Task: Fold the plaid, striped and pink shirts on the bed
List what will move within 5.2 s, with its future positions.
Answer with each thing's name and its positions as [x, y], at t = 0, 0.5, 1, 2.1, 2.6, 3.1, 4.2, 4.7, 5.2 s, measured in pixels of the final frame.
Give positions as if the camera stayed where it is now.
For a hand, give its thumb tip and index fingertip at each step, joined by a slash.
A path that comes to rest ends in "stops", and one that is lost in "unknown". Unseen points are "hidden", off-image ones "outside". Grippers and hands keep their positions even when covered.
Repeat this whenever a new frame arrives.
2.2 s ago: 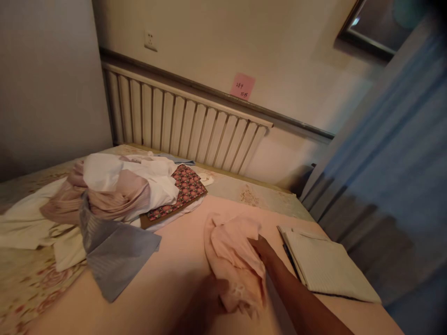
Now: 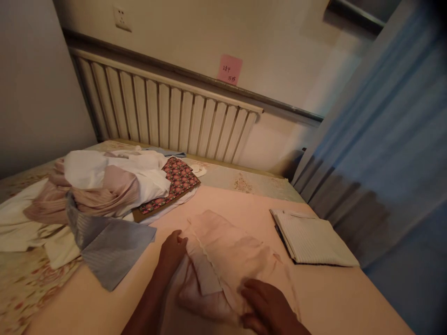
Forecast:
pink buttoned shirt: [227, 268] [222, 255] [231, 246] [220, 243] [230, 240] [236, 233] [246, 252] [250, 253] [250, 247]
left hand: [185, 238]/[182, 232] [191, 234]/[190, 236] [195, 228]/[194, 229] [198, 236]/[197, 238] [196, 238]/[196, 237] [197, 235]/[197, 237] [200, 268]/[199, 251] [205, 269]/[198, 250] [220, 243]/[218, 238]
right hand: [250, 318]/[244, 291] [257, 260]/[252, 267] [255, 197]/[253, 198] [210, 193]/[205, 189] unknown

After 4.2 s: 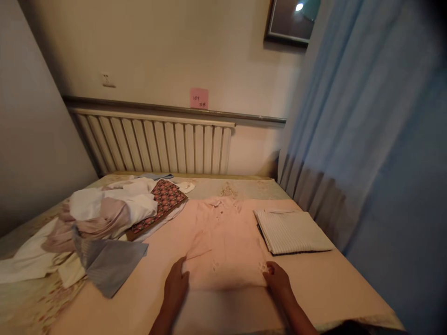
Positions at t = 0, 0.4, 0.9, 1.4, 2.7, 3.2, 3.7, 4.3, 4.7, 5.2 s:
pink buttoned shirt: [225, 253] [228, 253] [228, 248] [229, 254] [230, 276] [230, 272] [230, 273] [230, 274] [230, 273] [235, 276]
left hand: [184, 272]/[184, 259] [188, 272]/[183, 257] [200, 248]/[200, 244] [200, 241]/[204, 241] outside [243, 333]/[243, 312] [239, 325]/[241, 311] [238, 325]/[240, 311] [239, 325]/[241, 313] [207, 280]/[209, 277]
right hand: [267, 273]/[264, 267] [270, 261]/[267, 256] [257, 243]/[257, 244] [258, 245]/[256, 248] outside outside [272, 321]/[276, 328] [268, 332]/outside outside [288, 288]/[285, 292]

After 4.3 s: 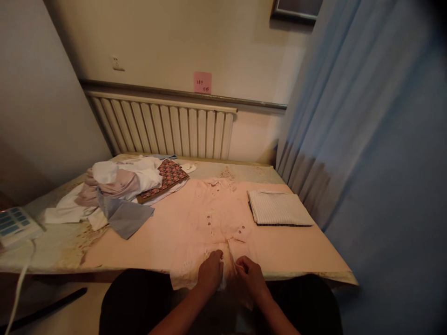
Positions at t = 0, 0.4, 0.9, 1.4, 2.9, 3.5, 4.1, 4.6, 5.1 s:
left hand: [219, 264]/[222, 257] [219, 264]/[223, 258] [198, 234]/[200, 233] [201, 220]/[200, 217] [191, 251]/[193, 248] [191, 254]/[193, 250] [189, 252]/[193, 250] [215, 256]/[218, 256] [221, 254]/[222, 256]
right hand: [239, 267]/[238, 270] [232, 275]/[229, 276] [263, 245]/[260, 248] stops

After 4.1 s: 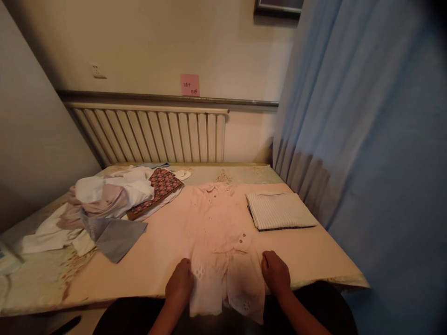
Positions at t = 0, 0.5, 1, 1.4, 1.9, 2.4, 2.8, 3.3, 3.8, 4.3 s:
left hand: [187, 271]/[191, 268] [215, 274]/[219, 274] [222, 270]/[223, 272] [218, 267]/[219, 272] [218, 269]/[221, 274] [222, 273]/[227, 269] [219, 271]/[224, 270] [209, 267]/[213, 268] stops
right hand: [267, 257]/[264, 259] [267, 257]/[264, 259] [267, 257]/[263, 258] [245, 274]/[241, 276] [229, 292]/[229, 294] [238, 287]/[233, 289] [230, 295]/[228, 299] [245, 237]/[243, 233] [241, 228]/[241, 229] [235, 203]/[236, 206]

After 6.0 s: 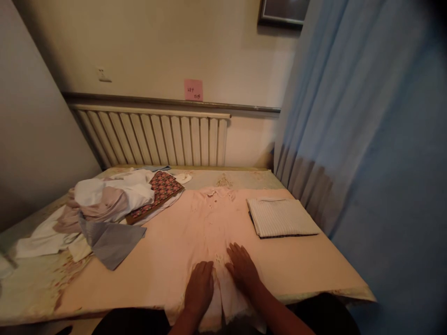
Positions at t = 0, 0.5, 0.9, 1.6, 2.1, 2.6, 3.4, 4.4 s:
pink buttoned shirt: [217, 248] [216, 246] [216, 245] [216, 244] [214, 242] [212, 237] stops
left hand: [209, 272]/[214, 264] [213, 260]/[213, 257] [207, 265]/[212, 257] [206, 265]/[211, 260] [205, 255]/[210, 254] unknown

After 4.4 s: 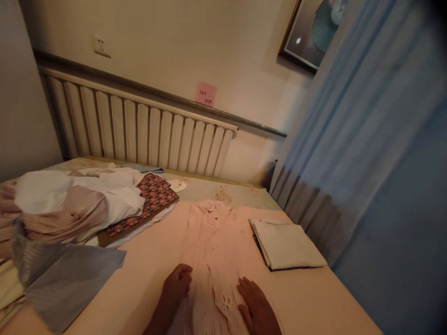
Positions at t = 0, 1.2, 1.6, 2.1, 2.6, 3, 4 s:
pink buttoned shirt: [213, 266] [213, 266] [213, 266] [213, 266] [213, 266] [213, 266] [222, 257]
right hand: [243, 306]/[237, 287] [242, 305]/[238, 287] [243, 305]/[238, 288] [243, 305]/[238, 288] [242, 306]/[237, 287] [243, 306]/[238, 288] [239, 212]/[238, 218]

